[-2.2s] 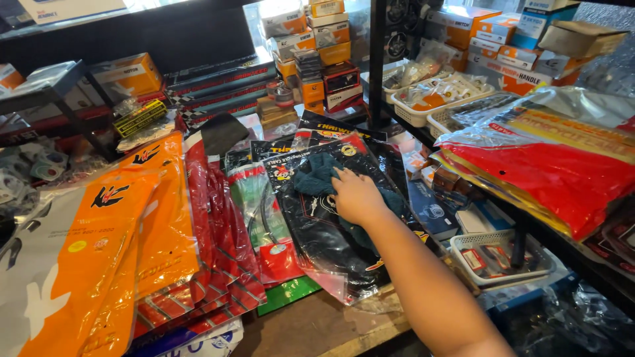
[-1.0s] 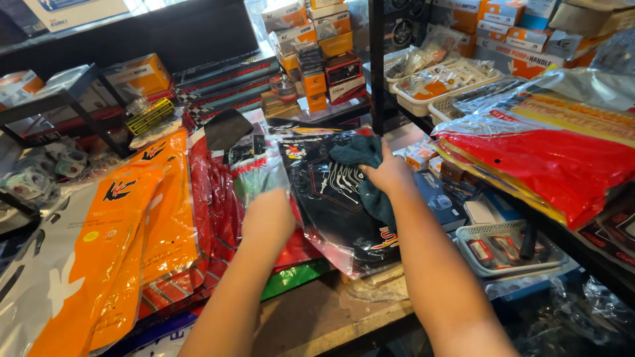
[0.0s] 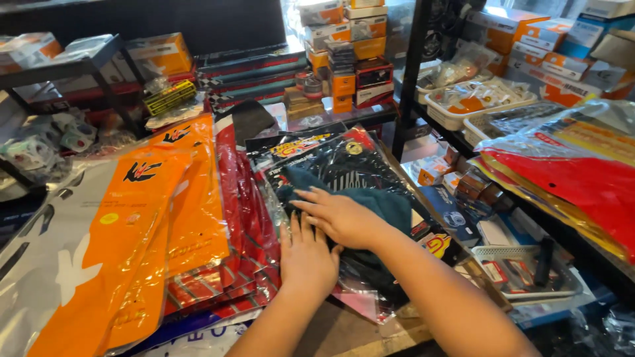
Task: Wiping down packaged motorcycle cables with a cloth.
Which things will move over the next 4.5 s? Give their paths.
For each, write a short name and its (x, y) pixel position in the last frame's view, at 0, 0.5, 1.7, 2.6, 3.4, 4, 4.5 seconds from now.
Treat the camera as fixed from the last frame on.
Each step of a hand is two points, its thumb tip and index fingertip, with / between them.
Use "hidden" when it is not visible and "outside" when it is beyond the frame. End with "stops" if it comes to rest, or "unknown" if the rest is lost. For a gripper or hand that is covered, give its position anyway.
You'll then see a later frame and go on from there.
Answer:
dark teal cloth: (359, 216) (364, 187) (346, 163) (419, 275) (421, 246) (398, 278) (368, 211)
black motorcycle cable package with white cable diagram: (359, 213) (323, 219) stops
left hand: (341, 246)/(318, 218) (350, 249)/(321, 220) (353, 247)/(322, 215) (353, 250)/(325, 214) (361, 303)/(335, 226) (353, 305)/(335, 225) (357, 309)/(333, 228)
right hand: (313, 214)/(297, 201) (359, 179)/(350, 162) (320, 155)/(321, 146) (394, 285)/(395, 255) (386, 241)/(388, 209) (356, 294)/(346, 258) (340, 193)/(355, 167)

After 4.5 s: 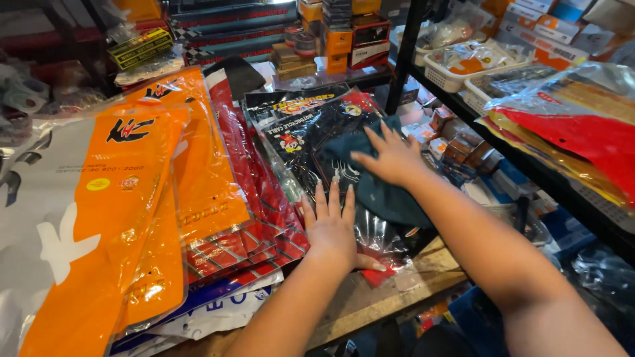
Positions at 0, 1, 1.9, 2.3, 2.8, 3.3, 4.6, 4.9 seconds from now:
dark teal cloth: (379, 174) (326, 165) (421, 206) (419, 227) (357, 164) (325, 145) (351, 125) (372, 143)
left hand: (380, 268)/(350, 189) (373, 262)/(347, 208) (387, 265)/(354, 191) (389, 261)/(365, 211) (390, 259)/(375, 215) (391, 259)/(377, 216) (391, 254)/(379, 213) (393, 254)/(380, 212)
right hand: (352, 154)/(364, 129) (284, 169)/(270, 147) (393, 207)/(384, 186) (392, 231)/(378, 200) (333, 177)/(316, 156) (289, 137)/(283, 117) (342, 103)/(349, 93) (349, 136)/(355, 121)

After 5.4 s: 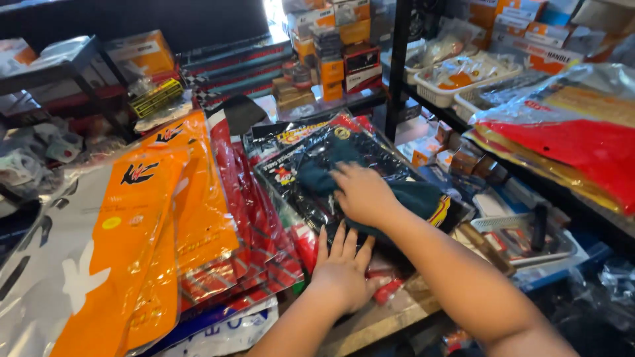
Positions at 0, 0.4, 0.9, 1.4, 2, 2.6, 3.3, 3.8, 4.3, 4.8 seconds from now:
dark teal cloth: (362, 186) (401, 172) (386, 177) (385, 166) (386, 162) (439, 125) (373, 181) (355, 195) (380, 174) (383, 176)
left hand: (387, 276)/(370, 234) (391, 275)/(374, 227) (395, 278)/(380, 232) (394, 277)/(380, 230) (398, 279)/(382, 232) (399, 278)/(383, 232) (397, 279)/(380, 233) (397, 282)/(380, 244) (399, 278)/(384, 232) (400, 279)/(385, 232)
right hand: (338, 193)/(334, 174) (360, 171)/(363, 150) (347, 182)/(341, 163) (363, 166)/(357, 132) (396, 135)/(397, 142) (403, 123)/(393, 123) (360, 168)/(360, 137) (326, 217)/(310, 194) (372, 155)/(371, 140) (370, 169)/(368, 144)

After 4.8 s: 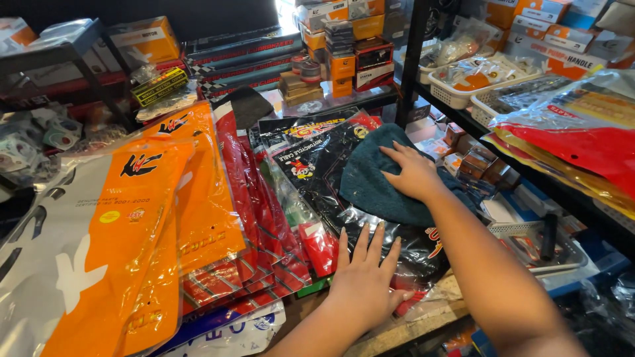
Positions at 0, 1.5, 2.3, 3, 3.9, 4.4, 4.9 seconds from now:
dark teal cloth: (395, 180) (384, 187) (360, 157) (398, 211) (424, 234) (427, 231) (416, 234)
left hand: (414, 291)/(398, 240) (413, 293)/(396, 243) (413, 292)/(396, 241) (416, 294)/(390, 253) (389, 296)/(366, 227) (397, 313)/(364, 231) (396, 314)/(363, 226)
right hand: (382, 172)/(381, 147) (361, 201)/(351, 166) (335, 147)/(347, 128) (383, 232)/(384, 192) (404, 267)/(409, 239) (422, 265)/(421, 223) (403, 293)/(400, 231)

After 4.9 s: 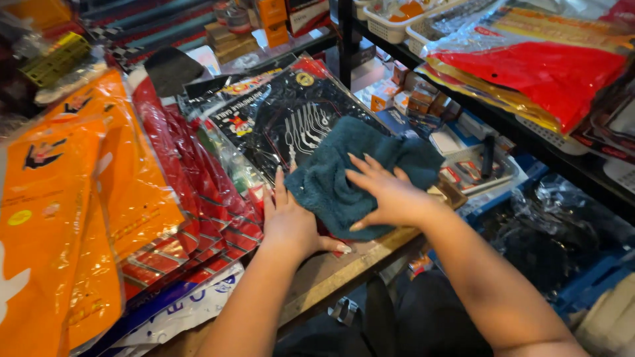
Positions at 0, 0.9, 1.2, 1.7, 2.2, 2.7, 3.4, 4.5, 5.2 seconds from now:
dark teal cloth: (359, 177) (349, 174) (379, 167) (376, 171) (342, 140) (261, 127) (310, 130) (308, 116) (300, 124)
right hand: (352, 233)/(345, 176) (333, 231)/(329, 182) (393, 199)/(376, 144) (356, 217)/(356, 151) (322, 162)/(322, 116) (244, 157)/(240, 138) (297, 166)/(300, 134) (271, 126)/(279, 106) (263, 150)/(271, 115)

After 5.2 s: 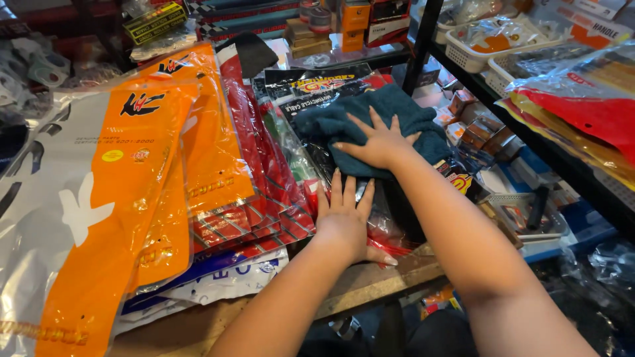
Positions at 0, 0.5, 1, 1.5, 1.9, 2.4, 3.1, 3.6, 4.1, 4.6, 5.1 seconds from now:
dark teal cloth: (375, 131) (367, 102) (354, 113) (324, 124) (327, 119) (380, 108) (415, 194) (412, 193) (447, 184) (434, 196) (432, 168)
left hand: (391, 261)/(370, 184) (391, 269)/(373, 183) (392, 265)/(373, 184) (393, 266)/(370, 187) (392, 263)/(370, 189) (390, 259)/(371, 182) (396, 267)/(366, 186) (400, 267)/(355, 216) (393, 263)/(367, 179) stops
right hand: (336, 147)/(348, 116) (327, 98)/(351, 83) (325, 133)/(328, 117) (295, 151)/(293, 130) (296, 140)/(294, 118) (355, 115)/(367, 97) (399, 241)/(399, 214) (382, 247)/(391, 178) (465, 208)/(452, 161) (397, 255)/(394, 181) (420, 189)/(423, 162)

